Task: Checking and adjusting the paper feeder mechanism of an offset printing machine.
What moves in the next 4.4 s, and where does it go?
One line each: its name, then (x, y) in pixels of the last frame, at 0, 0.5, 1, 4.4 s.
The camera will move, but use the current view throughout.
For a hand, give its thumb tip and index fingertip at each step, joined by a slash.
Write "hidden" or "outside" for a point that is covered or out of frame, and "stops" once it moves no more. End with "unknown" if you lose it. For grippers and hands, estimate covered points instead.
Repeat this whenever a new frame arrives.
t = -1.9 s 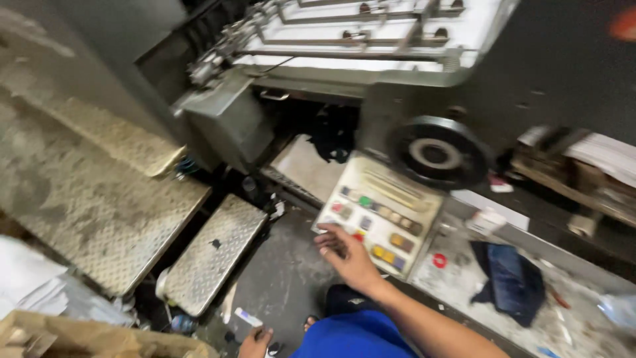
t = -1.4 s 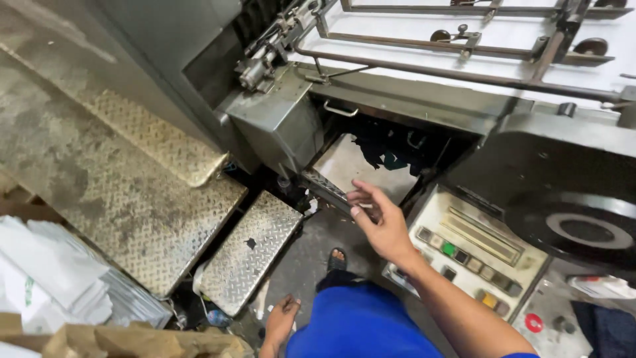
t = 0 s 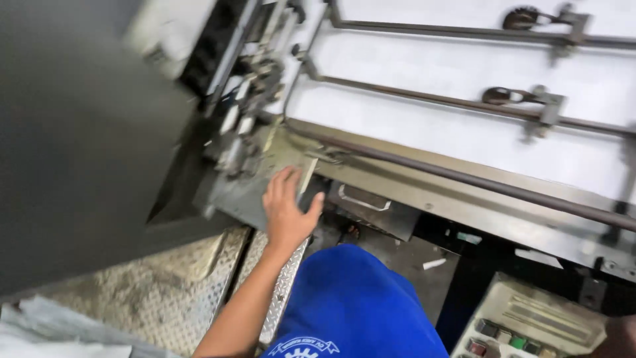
left hand: (319, 196)/(299, 170) (313, 195)/(295, 165) (301, 187)/(286, 161) (302, 198)/(287, 169)

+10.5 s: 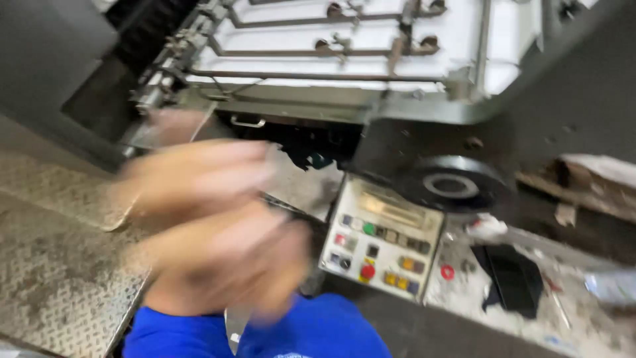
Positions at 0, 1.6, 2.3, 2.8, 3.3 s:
left hand: (305, 190)/(286, 191) (212, 119)/(199, 116) stops
right hand: (558, 274)/(601, 262) (427, 120)/(424, 119) (404, 107)/(401, 121) (409, 114)/(410, 129) (394, 98)/(388, 117)

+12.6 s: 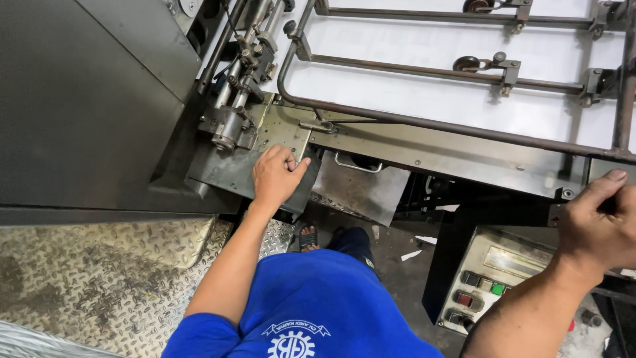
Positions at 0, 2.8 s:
right hand: (619, 190)/(598, 206) (625, 193)/(606, 189)

